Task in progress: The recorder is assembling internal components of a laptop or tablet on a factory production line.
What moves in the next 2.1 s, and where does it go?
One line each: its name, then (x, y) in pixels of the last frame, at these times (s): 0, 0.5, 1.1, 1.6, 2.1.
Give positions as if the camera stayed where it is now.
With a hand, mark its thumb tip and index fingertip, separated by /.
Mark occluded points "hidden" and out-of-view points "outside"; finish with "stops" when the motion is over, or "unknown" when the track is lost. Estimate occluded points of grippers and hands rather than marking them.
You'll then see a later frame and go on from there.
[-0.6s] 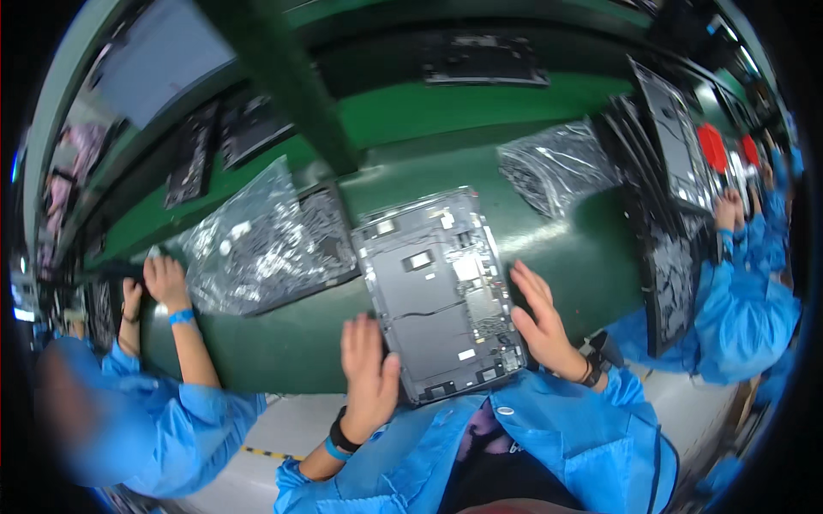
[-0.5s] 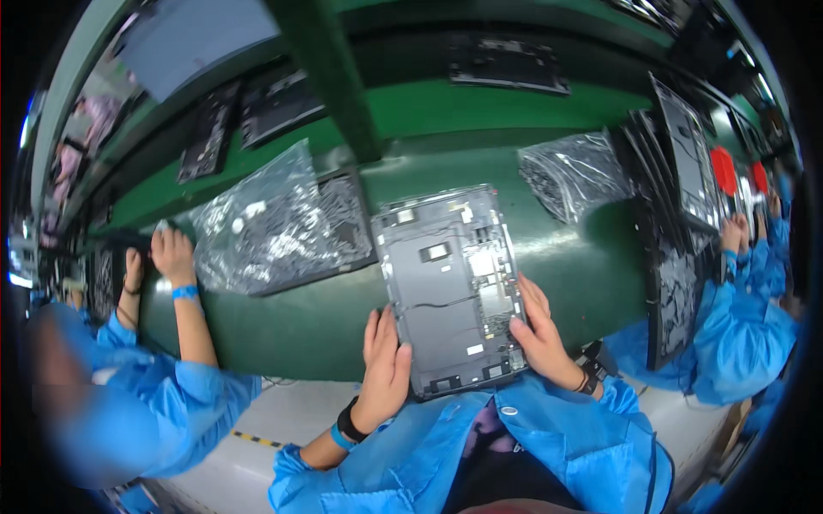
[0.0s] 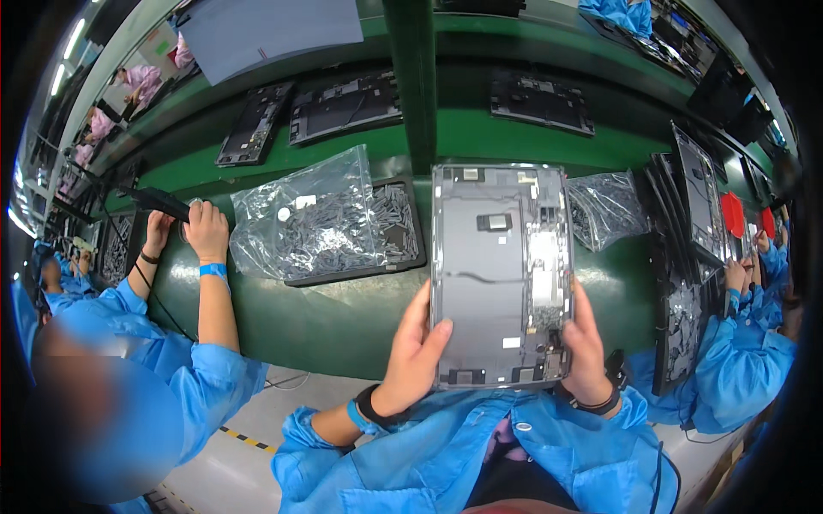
open gray tablet chassis with circuit board: (499, 276) (536, 122) (457, 87) (415, 103) (436, 106)
open gray tablet chassis with circuit board: (347, 107) (347, 107) (317, 108) (246, 173) (469, 289)
left hand: (453, 323)/(438, 274) (344, 142)/(335, 137) (329, 135)/(307, 134) (204, 201)/(215, 196) (399, 277)/(408, 265)
right hand: (563, 322)/(563, 275) (587, 139)/(578, 118) (495, 94)/(488, 81) (430, 104)/(424, 104) (582, 173)/(566, 163)

